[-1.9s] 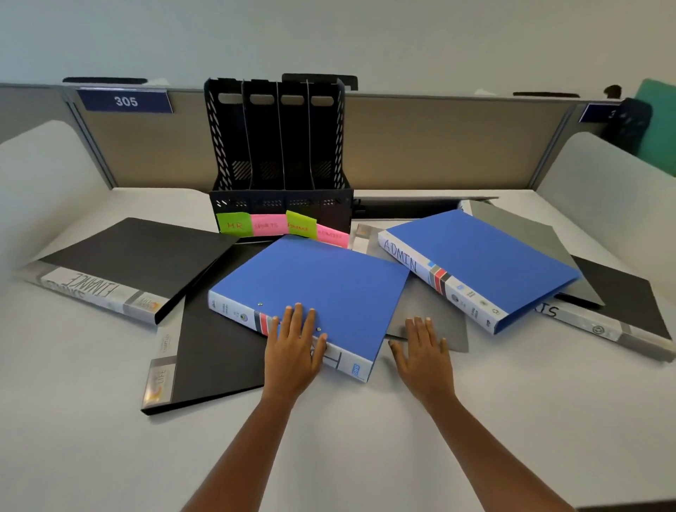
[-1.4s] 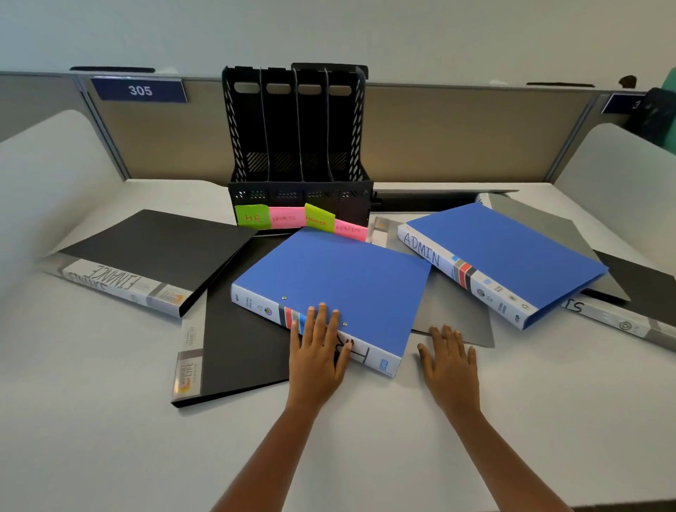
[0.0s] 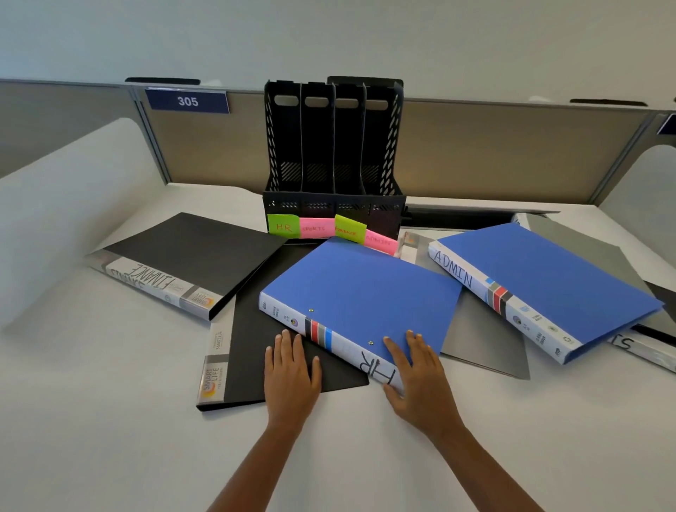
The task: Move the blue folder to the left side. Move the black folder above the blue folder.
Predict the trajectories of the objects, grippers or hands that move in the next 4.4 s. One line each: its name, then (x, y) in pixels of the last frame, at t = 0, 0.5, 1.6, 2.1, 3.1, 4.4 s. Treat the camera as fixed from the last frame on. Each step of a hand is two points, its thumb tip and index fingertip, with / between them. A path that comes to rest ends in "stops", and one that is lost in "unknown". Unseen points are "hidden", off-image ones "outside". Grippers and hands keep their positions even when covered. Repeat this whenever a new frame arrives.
blue HR binder: (364, 301) (372, 298) (365, 300) (298, 297) (112, 312) (69, 325)
black FINANCE folder: (190, 262) (190, 262) (190, 262) (190, 262) (190, 262) (252, 272)
left hand: (316, 366)/(300, 365) (317, 343)/(302, 360) (328, 299)/(315, 294) (208, 295)/(223, 281) (151, 278)/(129, 266) (166, 289)/(170, 253)
right hand: (387, 390)/(391, 343) (406, 369)/(407, 332) (398, 311)/(405, 292) (352, 293)/(350, 303) (156, 298)/(160, 286) (244, 291)/(238, 297)

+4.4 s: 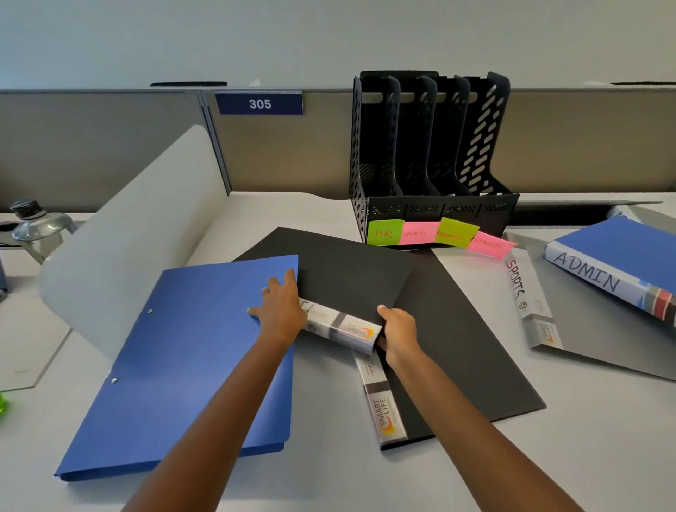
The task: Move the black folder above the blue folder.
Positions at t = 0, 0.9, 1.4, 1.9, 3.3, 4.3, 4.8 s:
black FINANCE folder: (336, 283) (430, 310) (469, 327) (477, 330) (493, 319) (478, 284) (473, 307)
left hand: (294, 312)/(289, 271) (308, 325)/(291, 298) (350, 322)/(329, 299) (351, 312)/(322, 298) (361, 335)/(358, 330) (368, 317)/(366, 318) (454, 298)/(422, 286)
right hand: (376, 309)/(377, 317) (533, 343)/(529, 349) (588, 370)/(588, 367) (562, 379)/(583, 375) (487, 378)/(474, 333) (495, 319)/(488, 271) (450, 331)/(452, 287)

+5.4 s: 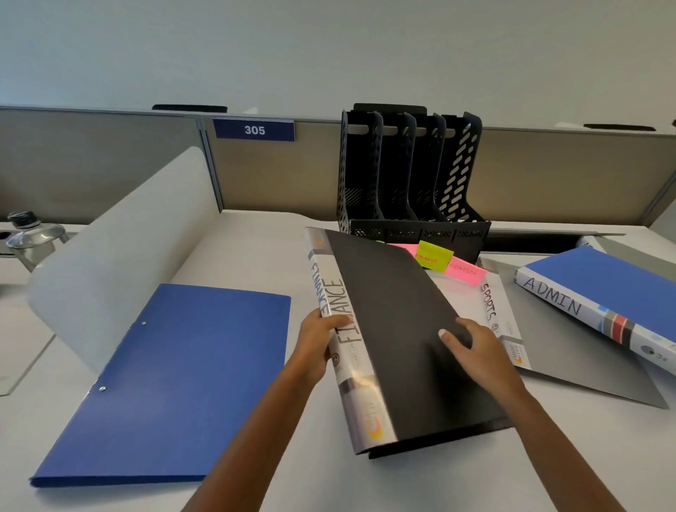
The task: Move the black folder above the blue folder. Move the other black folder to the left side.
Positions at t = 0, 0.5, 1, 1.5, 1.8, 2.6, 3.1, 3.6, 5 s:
black FINANCE folder: (401, 338) (324, 344) (249, 371) stops
black folder with silver spine: (433, 441) (433, 441) (433, 441) (433, 441) (433, 441) (438, 352) (455, 355) (469, 345) (448, 340)
left hand: (347, 318)/(342, 306) (260, 317)/(263, 315) (185, 338)/(188, 336) (185, 348)/(175, 335) (234, 351)/(210, 329) (362, 352)/(366, 356) (405, 358)/(393, 357) (404, 342)/(413, 340) (416, 325)/(403, 319)
right hand: (438, 331)/(451, 317) (378, 346)/(381, 347) (302, 376)/(321, 352) (302, 372)/(323, 344) (305, 376)/(321, 348) (364, 404)/(385, 357) (417, 391)/(441, 362) (448, 359)/(450, 348) (482, 363)/(498, 353)

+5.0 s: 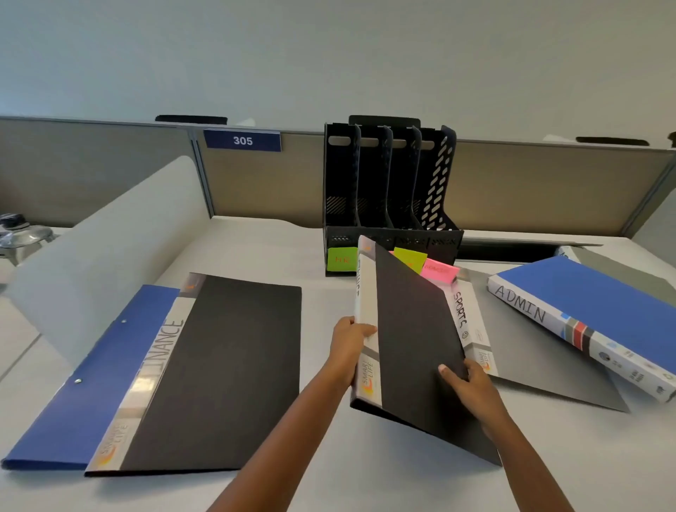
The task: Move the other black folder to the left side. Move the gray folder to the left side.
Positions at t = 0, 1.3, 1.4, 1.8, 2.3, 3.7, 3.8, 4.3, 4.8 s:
black folder with silver spine: (412, 343) (248, 375) (243, 375) (241, 374) (235, 358) stops
gray SPORTS folder: (528, 346) (528, 346) (528, 346) (528, 346) (528, 346) (546, 345) (548, 346) (570, 340) (586, 307)
left hand: (373, 326)/(364, 321) (162, 370)/(162, 381) (156, 370)/(155, 383) (163, 368)/(150, 367) (281, 345)/(265, 317) (493, 349)/(467, 338) (494, 352)/(471, 346) (540, 343)/(527, 336) (611, 303)/(580, 297)
right hand: (438, 364)/(458, 356) (303, 382)/(315, 370) (297, 383)/(311, 372) (294, 377)/(314, 365) (311, 379)/(321, 358) (545, 422)/(537, 400) (544, 425)/(540, 402) (546, 408)/(561, 354) (590, 363)/(606, 332)

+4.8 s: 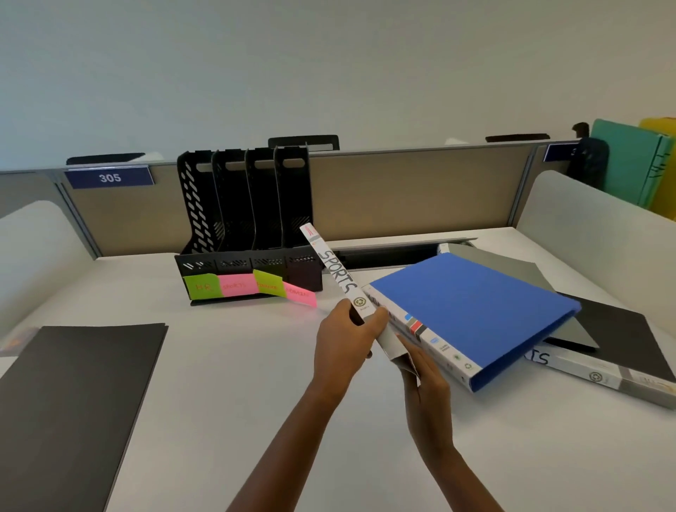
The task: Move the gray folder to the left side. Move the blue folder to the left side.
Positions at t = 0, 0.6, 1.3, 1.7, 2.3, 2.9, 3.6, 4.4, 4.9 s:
gray SPORTS folder: (364, 311) (315, 317) (238, 356) (176, 398) (156, 411) (141, 404) stops
blue ADMIN binder: (472, 311) (472, 311) (472, 311) (472, 311) (472, 311) (472, 311) (471, 309) (402, 326) (375, 341)
left hand: (381, 305)/(368, 301) (310, 304)/(294, 287) (139, 357)/(135, 346) (40, 417)/(51, 409) (5, 443)/(12, 434) (114, 477)/(107, 437) (327, 388)/(318, 357) (391, 347)/(363, 333) (377, 360)/(356, 343)
right hand: (391, 366)/(397, 332) (328, 393)/(334, 344) (289, 375)/(295, 372) (214, 411)/(230, 395) (176, 428)/(201, 418) (174, 428)/(204, 390) (424, 417)/(424, 363) (383, 401)/(380, 371) (367, 418)/(356, 396)

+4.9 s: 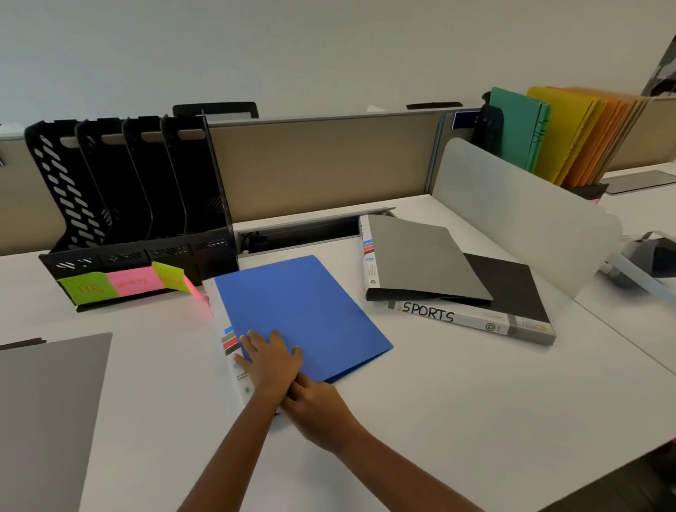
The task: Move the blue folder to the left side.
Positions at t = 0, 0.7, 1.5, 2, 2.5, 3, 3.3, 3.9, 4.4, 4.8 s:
blue ADMIN binder: (296, 322) (289, 345) stops
black SPORTS folder: (496, 299) (490, 292) (486, 284) (486, 297) (405, 308) (241, 313) (151, 337) (97, 387) (7, 436) outside
left hand: (293, 342)/(272, 328) (400, 319)/(374, 295) (375, 279)/(367, 275) (366, 280)/(359, 281) (272, 266)/(268, 268) (175, 307)/(167, 300) (152, 332)/(148, 322) (24, 382)/(18, 385) outside outside
right hand: (283, 403)/(268, 385) (516, 325)/(540, 312) (547, 300)/(556, 307) (606, 303)/(604, 305) (561, 317)/(546, 329) (325, 342)/(323, 351) (240, 359)/(256, 373) (227, 360)/(240, 376) (131, 432)/(149, 434) (61, 506)/(109, 461)

